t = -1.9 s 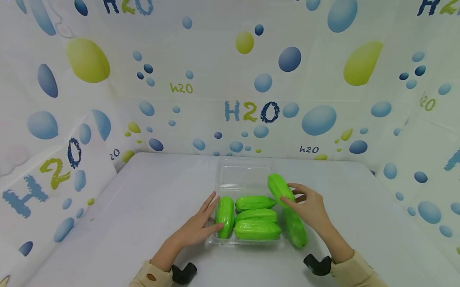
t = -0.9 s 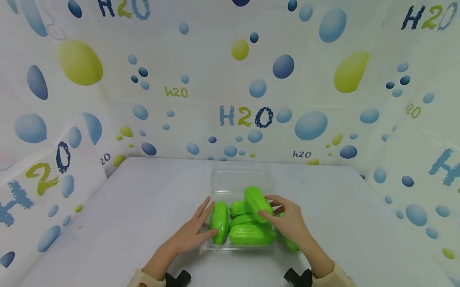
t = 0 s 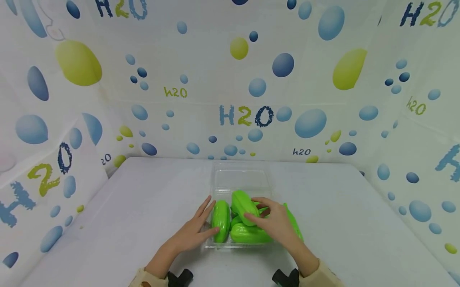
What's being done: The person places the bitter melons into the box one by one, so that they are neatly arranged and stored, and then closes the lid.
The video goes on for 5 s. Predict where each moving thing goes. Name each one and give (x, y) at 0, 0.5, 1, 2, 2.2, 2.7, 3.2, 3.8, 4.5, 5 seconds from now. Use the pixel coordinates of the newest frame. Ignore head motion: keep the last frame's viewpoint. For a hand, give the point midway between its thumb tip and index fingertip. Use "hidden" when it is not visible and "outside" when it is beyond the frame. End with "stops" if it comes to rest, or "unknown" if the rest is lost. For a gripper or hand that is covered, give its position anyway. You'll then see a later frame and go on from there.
green bitter melon: (245, 207) (239, 207) (236, 209) (230, 211) stops
right hand: (242, 207) (235, 206) (232, 206) (224, 209) (224, 210) (229, 209) (250, 202) (275, 201) (284, 206) (289, 214)

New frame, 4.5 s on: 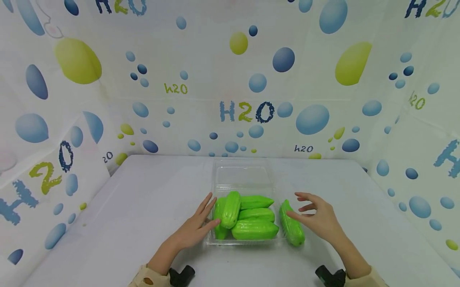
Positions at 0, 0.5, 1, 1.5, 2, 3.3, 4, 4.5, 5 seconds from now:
green bitter melon: (291, 223) (291, 223) (291, 223) (291, 222) (295, 220) (294, 204) (282, 204) (272, 204) (264, 204)
right hand: (285, 203) (290, 210) (288, 215) (285, 218) (288, 215) (287, 201) (276, 203) (266, 205) (260, 204)

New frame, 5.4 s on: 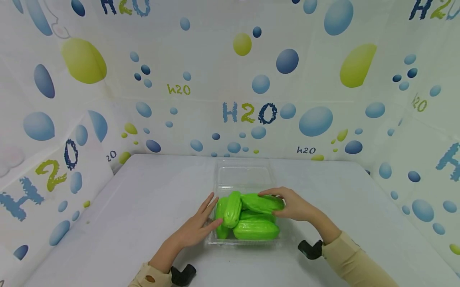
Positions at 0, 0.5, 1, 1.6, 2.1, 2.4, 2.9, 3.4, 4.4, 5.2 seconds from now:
clear plastic box's hinged lid: (245, 174) (245, 174) (245, 174) (245, 174) (245, 174) (245, 174) (245, 174) (245, 174) (245, 172) (247, 159)
right hand: (259, 204) (257, 203) (256, 204) (254, 203) (254, 203) (255, 200) (262, 187) (270, 175) (271, 177) (276, 176)

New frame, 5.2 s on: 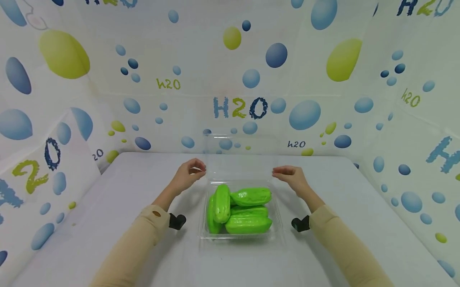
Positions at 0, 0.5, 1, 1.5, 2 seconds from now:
clear plastic box's hinged lid: (239, 156) (240, 191) (240, 202) (240, 203) hidden
left hand: (200, 171) (198, 188) (198, 196) (194, 205) unknown
right hand: (268, 172) (272, 188) (272, 194) (279, 205) unknown

